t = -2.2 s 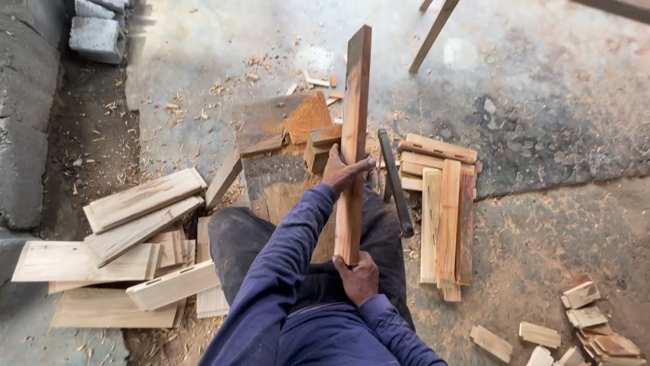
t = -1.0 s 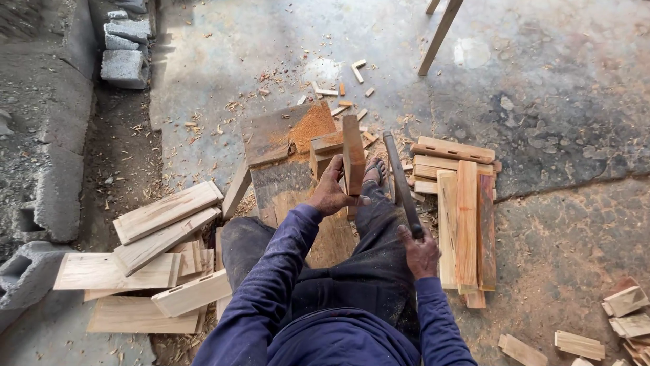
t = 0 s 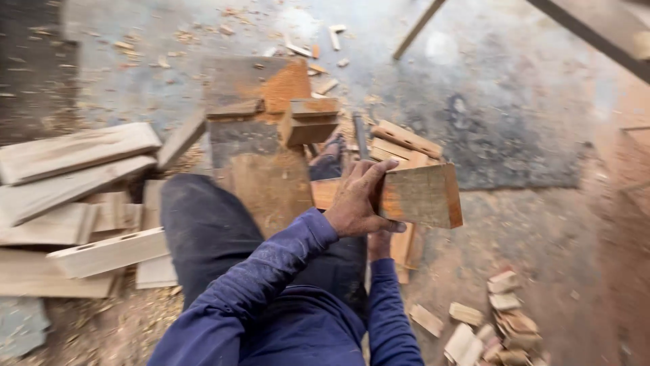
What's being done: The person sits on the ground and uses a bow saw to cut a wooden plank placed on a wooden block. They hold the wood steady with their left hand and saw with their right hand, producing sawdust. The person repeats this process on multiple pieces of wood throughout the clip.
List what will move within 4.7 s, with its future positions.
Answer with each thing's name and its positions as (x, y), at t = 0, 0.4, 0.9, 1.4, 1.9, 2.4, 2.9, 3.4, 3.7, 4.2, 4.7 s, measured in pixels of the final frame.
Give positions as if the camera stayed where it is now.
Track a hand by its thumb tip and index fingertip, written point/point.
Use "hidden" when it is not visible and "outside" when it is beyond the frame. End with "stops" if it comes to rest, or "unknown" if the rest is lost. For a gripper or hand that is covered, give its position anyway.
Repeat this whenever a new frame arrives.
reddish-brown wooden plank: (396, 195) (404, 183) (339, 134) (346, 140) (356, 147) (351, 163) (341, 165) (345, 163) stops
wooden-framed bow saw: (362, 140) (374, 130) (406, 212) (410, 243) (399, 252) (441, 250) (626, 223) (564, 176) (534, 158) (531, 153) (532, 151)
left hand: (399, 230)/(396, 162) (400, 216)/(395, 151) (351, 169)/(340, 116) (350, 180)/(338, 130) (356, 183)/(343, 131) (372, 156)/(361, 113) (358, 170)/(343, 117) (359, 163)/(345, 132) (359, 163)/(348, 133) (359, 161)/(345, 130) (359, 156)/(336, 125)
right hand: (400, 222)/(401, 217) (397, 218)/(400, 200) (420, 253)/(422, 252) (412, 291)/(416, 294) (396, 303)/(400, 296) (413, 305)/(418, 304) (484, 335)/(496, 335) (463, 324)/(458, 318) (453, 315)/(445, 314) (453, 316)/(444, 317) (451, 299)/(443, 307)

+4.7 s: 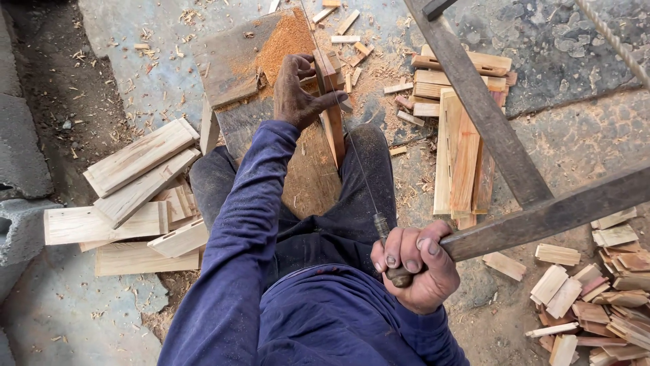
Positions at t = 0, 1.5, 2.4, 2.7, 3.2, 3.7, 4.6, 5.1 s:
wooden-framed bow saw: (459, 73) (452, 75) (459, 71) (454, 66) (468, 67) (470, 64) (464, 56) (436, 35)
left hand: (343, 97)/(311, 68) (335, 101)/(321, 81) (345, 124)/(315, 62) (347, 126)/(326, 73) (351, 121)/(327, 82) (352, 118)/(333, 89) (349, 117)/(334, 85) (348, 119)/(310, 62)
right hand: (433, 245)/(428, 253) (438, 255)/(430, 265) (453, 247)/(445, 259) (456, 244)/(445, 255) (465, 233)/(450, 246) (475, 235)/(457, 247) (444, 176)/(430, 187) (395, 106)/(387, 129)

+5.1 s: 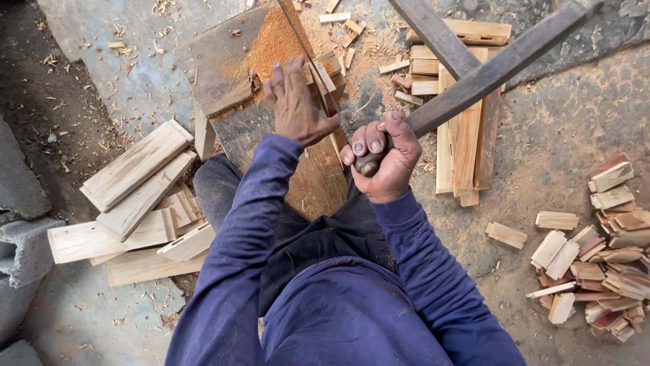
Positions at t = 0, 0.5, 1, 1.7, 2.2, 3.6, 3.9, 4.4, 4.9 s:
wooden-framed bow saw: (437, 36) (443, 34) (453, 58) (467, 92) (458, 90) (486, 93) (470, 33) (412, 11) (418, 31)
right hand: (395, 115)/(387, 140) (376, 127)/(387, 140) (392, 176)/(409, 183) (445, 289)/(456, 287) (434, 282)/(445, 283) (470, 312)/(476, 310) (396, 157)/(410, 164) (366, 123)/(380, 130) (379, 150)/(395, 159)

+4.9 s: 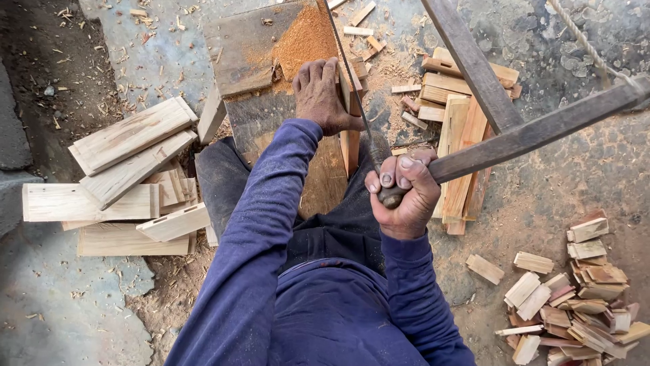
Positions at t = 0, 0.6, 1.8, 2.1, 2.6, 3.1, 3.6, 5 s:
reddish-brown wooden plank: (350, 110) (351, 111) (349, 110) (349, 108) (349, 96) (348, 97) (349, 114) (355, 105)
wooden-framed bow saw: (467, 56) (484, 104) (466, 58) (466, 57) (472, 60) (486, 112) (469, 66) (484, 76)
left hand: (361, 127)/(330, 58) (362, 130)/(335, 61) (360, 130)/(339, 62) (363, 127)/(338, 66) (364, 127)/(336, 109) (357, 127)/(341, 111) (369, 135)/(318, 99) (365, 132)/(330, 54)
right hand: (405, 161)/(418, 172) (451, 321)/(459, 320) (404, 166)/(413, 173) (404, 167)/(414, 174) (411, 164)/(413, 173) (452, 331)/(456, 334) (398, 167)/(405, 179) (440, 278)/(444, 284)

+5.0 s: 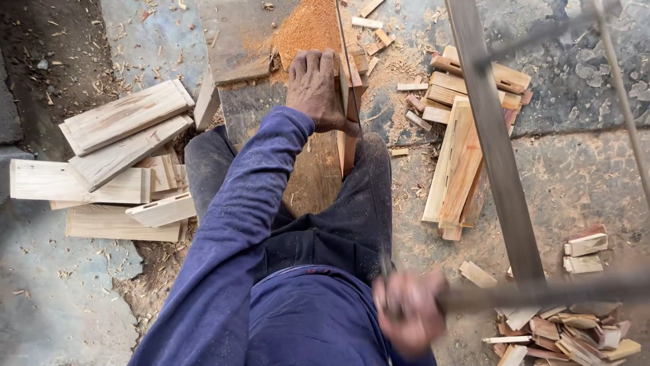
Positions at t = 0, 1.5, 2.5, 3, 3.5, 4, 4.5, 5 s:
wooden-framed bow saw: (482, 91) (462, 33) (465, 54) (460, 29) (459, 49) (464, 61) (455, 33) (452, 30)
right hand: (420, 295)/(424, 301) (391, 147)/(393, 160) (420, 202)/(416, 221) (397, 117)/(392, 137) (409, 168)/(402, 193) (421, 224)/(410, 248) (390, 119)/(392, 126) (401, 112)/(385, 126)

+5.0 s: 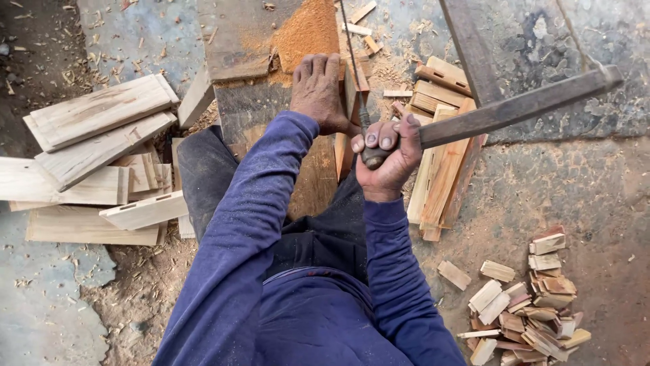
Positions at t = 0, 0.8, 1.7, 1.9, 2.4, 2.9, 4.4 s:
wooden-framed bow saw: (469, 49) (477, 111) (475, 86) (477, 90) (473, 52) (473, 104) (478, 63)
right hand: (416, 120)/(398, 133) (450, 302)/(433, 315) (420, 203)/(405, 223) (420, 209)/(403, 227) (403, 131)/(391, 146) (436, 296)/(424, 307) (438, 197)/(422, 218)

